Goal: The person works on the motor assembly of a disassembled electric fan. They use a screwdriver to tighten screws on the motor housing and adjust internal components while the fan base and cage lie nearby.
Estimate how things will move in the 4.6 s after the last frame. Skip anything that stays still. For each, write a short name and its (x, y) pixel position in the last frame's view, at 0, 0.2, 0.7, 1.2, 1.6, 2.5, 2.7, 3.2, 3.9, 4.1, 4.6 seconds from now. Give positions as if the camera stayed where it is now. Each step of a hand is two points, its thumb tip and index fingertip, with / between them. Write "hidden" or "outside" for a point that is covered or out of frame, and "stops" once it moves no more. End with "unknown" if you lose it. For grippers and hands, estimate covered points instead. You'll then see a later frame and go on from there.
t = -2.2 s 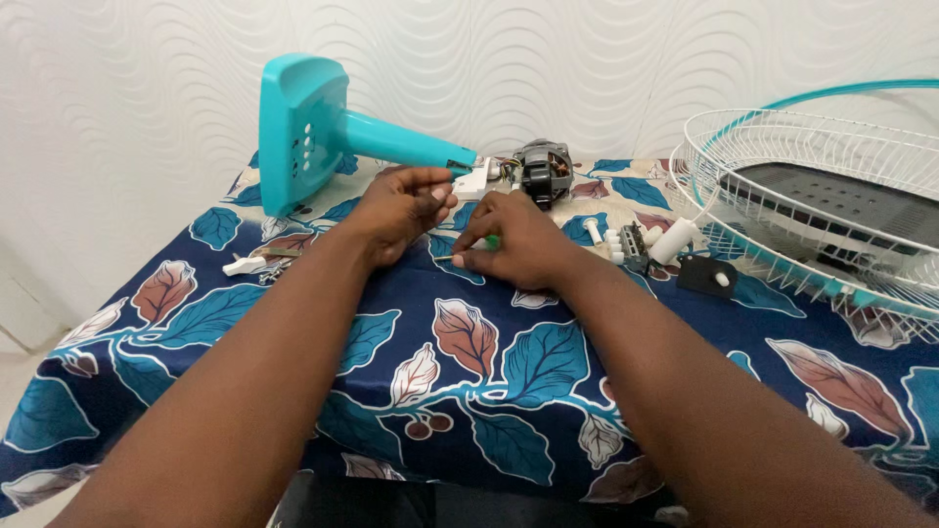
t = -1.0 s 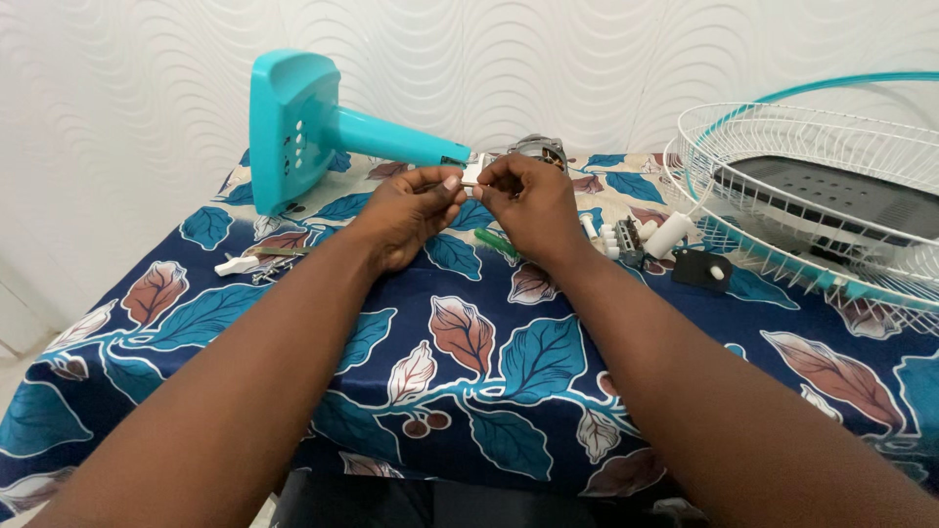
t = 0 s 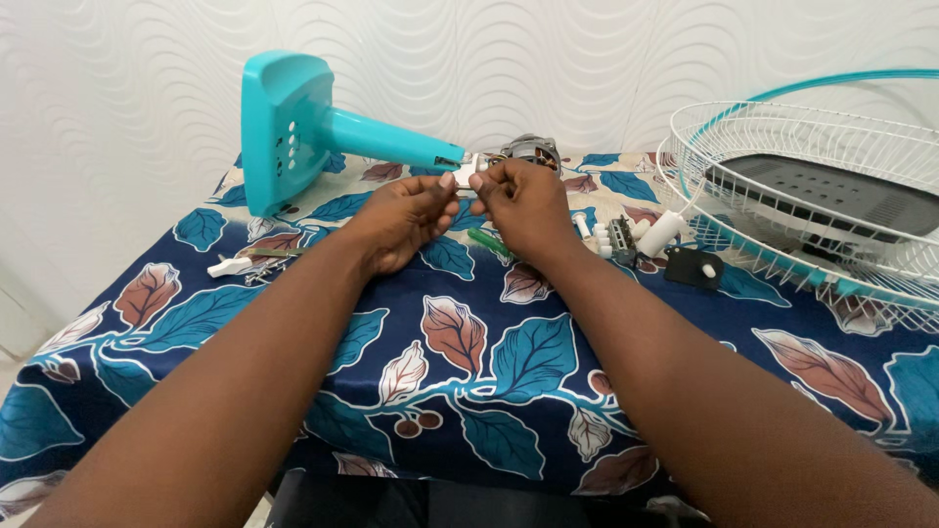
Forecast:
green-handled screwdriver: (493, 243) (493, 243) (493, 243) (493, 243) (493, 243) (493, 243) (493, 243) (493, 243) (493, 243) (493, 243) (515, 217)
left hand: (448, 178)/(456, 190) (450, 195)/(453, 182) (448, 192)/(453, 179) (440, 168)/(447, 187) (446, 179)/(454, 186) (460, 204)/(461, 187) (456, 175)/(464, 195) (393, 218)/(389, 212) (376, 209)/(365, 203) (453, 196)/(444, 192) (496, 202)/(497, 194)
right hand: (472, 180)/(478, 186) (471, 186)/(475, 188) (465, 189)/(473, 199) (465, 188)/(474, 197) (476, 175)/(480, 192) (477, 175)/(481, 195) (471, 179)/(475, 198) (478, 170)/(481, 195) (525, 166)/(545, 172) (537, 165)/(554, 167) (482, 250)/(505, 243)

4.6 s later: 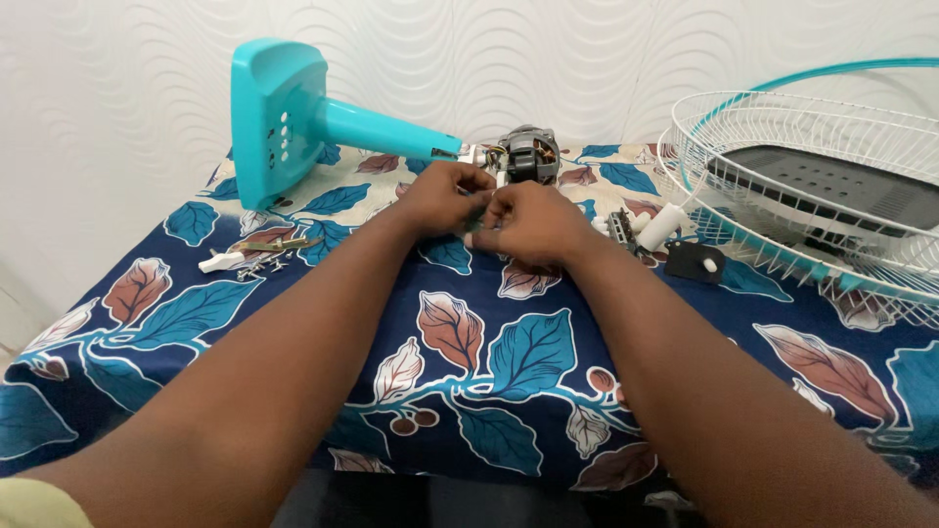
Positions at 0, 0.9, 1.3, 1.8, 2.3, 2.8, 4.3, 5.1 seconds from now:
teal fan base with stand: (304, 120) (304, 120) (304, 120) (304, 120) (296, 122) (283, 121) (262, 118) (258, 119)
fan motor with white bracket: (528, 155) (526, 155) (522, 159) (523, 161) (522, 161) (528, 163) (517, 129) (496, 160)
green-handled screwdriver: (511, 214) (546, 167) (572, 160) (566, 162) (569, 163) (564, 190) (576, 153) (541, 166)
left hand: (491, 197)/(493, 189) (501, 191)/(489, 197) (501, 190)/(486, 198) (502, 208)/(488, 195) (403, 136)/(410, 151) (408, 122)/(427, 150) (408, 120)/(422, 131) (370, 103)/(424, 132)
right hand: (478, 246)/(500, 239) (516, 165)/(532, 187) (534, 145)/(536, 173) (523, 151)/(532, 175) (524, 144)/(528, 173) (535, 150)/(529, 168) (534, 147)/(549, 133) (482, 161)/(530, 154)

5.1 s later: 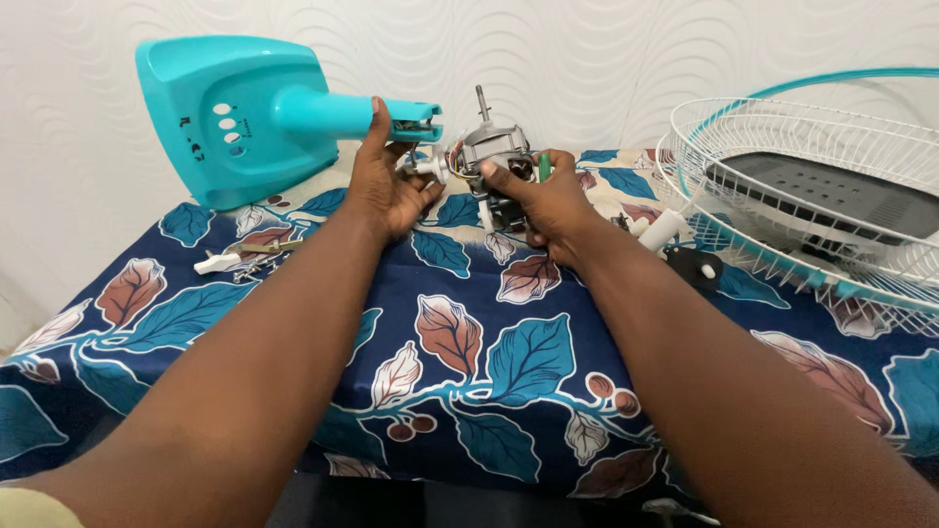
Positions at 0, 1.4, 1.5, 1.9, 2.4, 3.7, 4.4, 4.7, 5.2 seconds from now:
fan motor with white bracket: (497, 163) (516, 145) (514, 146) (518, 150) (537, 144) (526, 160) (524, 156) (516, 157) (489, 174)
green-handled screwdriver: (544, 170) (565, 159) (563, 158) (565, 160) (583, 153) (568, 166) (567, 163) (559, 162) (557, 161)
left hand: (372, 105)/(426, 134) (375, 110)/(411, 129) (377, 113)/(410, 129) (373, 115)/(413, 130) (369, 111)/(419, 132) (393, 118)/(418, 143) (397, 135)/(413, 160) (425, 143)/(416, 161) (387, 113)/(392, 142)
right hand: (484, 164)/(532, 158) (506, 172)/(554, 140) (507, 176)/(554, 144) (509, 174)/(554, 147) (540, 140)/(557, 144) (515, 150)/(547, 161) (510, 158)/(553, 154) (500, 183)/(553, 154) (487, 202)/(514, 141)

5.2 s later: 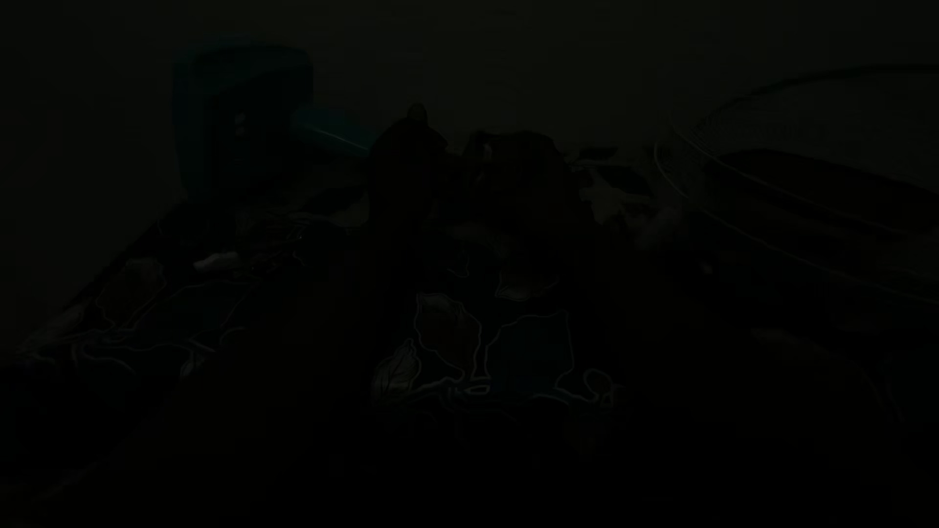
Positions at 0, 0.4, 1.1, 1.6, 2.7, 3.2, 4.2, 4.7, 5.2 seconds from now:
fan motor with white bracket: (493, 174) (475, 185) (468, 190) (465, 192) (465, 190) (479, 195) (474, 190) stops
green-handled screwdriver: (560, 161) (559, 161) (553, 174) (551, 175) (556, 171) (600, 181) (623, 202) hidden hidden
left hand: (392, 112)/(396, 140) (379, 124)/(404, 160) (370, 137)/(398, 165) (376, 145)/(392, 162) (432, 137)/(430, 163) (483, 135)/(467, 125) (483, 202)/(469, 155) (487, 220)/(464, 152) (486, 208)/(457, 160)
right hand: (491, 201)/(518, 141) (519, 181)/(528, 152) (511, 193)/(530, 180) (501, 195)/(527, 197) (517, 170)/(518, 188) (569, 184)/(559, 185) (592, 211)/(595, 188) (519, 188)/(526, 199) (521, 187)/(533, 190)

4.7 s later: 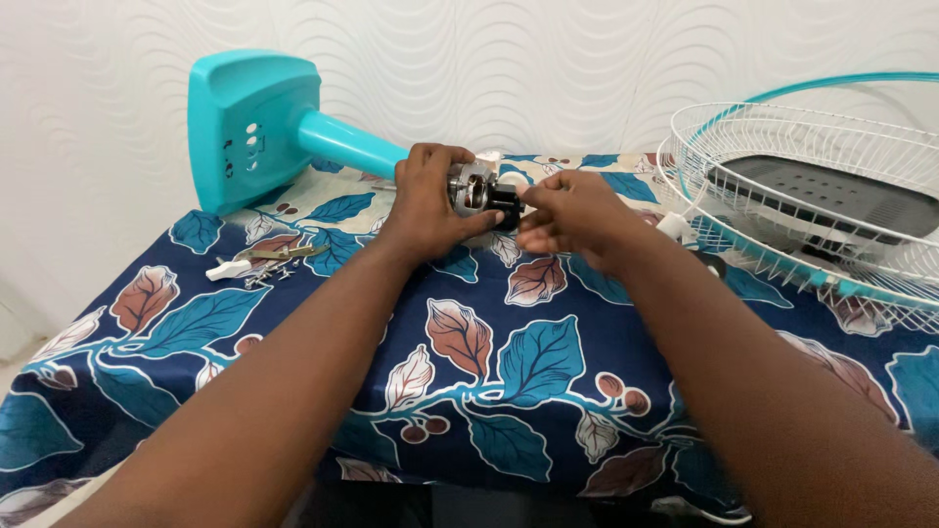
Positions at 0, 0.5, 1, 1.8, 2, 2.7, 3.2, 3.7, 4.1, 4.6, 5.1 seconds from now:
teal fan base with stand: (280, 131) (277, 130) (273, 129) (260, 125) (269, 127) stops
green-handled screwdriver: hidden hidden hidden (549, 188) (547, 185) (548, 181) (546, 181) (546, 182) (548, 182) (549, 182) (568, 174)
flat curved metal link: (286, 254) (286, 254) (286, 254) (286, 254) (286, 254) (286, 254) (286, 254) (288, 254) (289, 253) (288, 247) (326, 223)
left hand: (490, 223)/(466, 157) (489, 211)/(460, 164) (478, 175)/(456, 182) (483, 176)/(455, 178) (484, 176)/(446, 167) (481, 179)/(442, 156) (448, 183)/(433, 179) (333, 242)/(333, 234) (243, 254)/(239, 250) (251, 233)/(234, 250) (283, 209)/(278, 223)
right hand: (522, 191)/(529, 202) (523, 191)/(535, 193) (514, 180)/(530, 193) (495, 227)/(531, 183) (493, 225)/(530, 181) (491, 216)/(534, 177) (493, 206)/(529, 176) (502, 187)/(527, 175) (506, 183)/(527, 178) (515, 179)/(530, 182) (542, 158)/(559, 163)

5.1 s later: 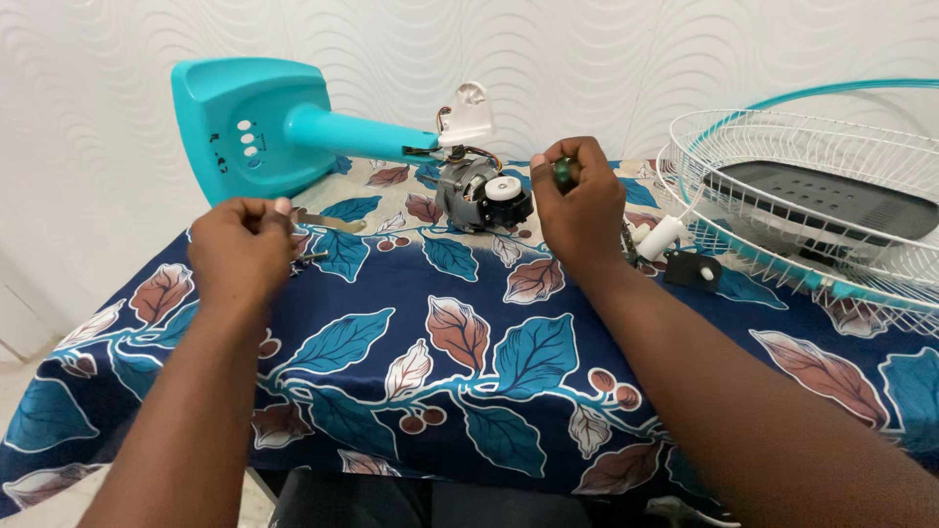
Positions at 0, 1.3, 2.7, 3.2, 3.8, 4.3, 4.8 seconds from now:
green-handled screwdriver: (562, 173) (485, 238) (480, 249) (504, 200) (493, 204) stops
flat curved metal link: (326, 221) (422, 250) (430, 268) (459, 216) (466, 241) (474, 239) (480, 236)
small metal bolt: (311, 258) (311, 258) (311, 258) (311, 258) (312, 256) (342, 253) (342, 253)
left hand: (286, 208)/(280, 221) (383, 244)/(380, 248) (403, 261)/(395, 255) (428, 233)/(427, 239) (325, 273)/(297, 249) (262, 284)/(259, 262) (255, 289)/(257, 261)
right hand: (536, 157)/(553, 162) (465, 255)/(473, 239) (458, 282)/(472, 267) (473, 219)/(469, 224) stops

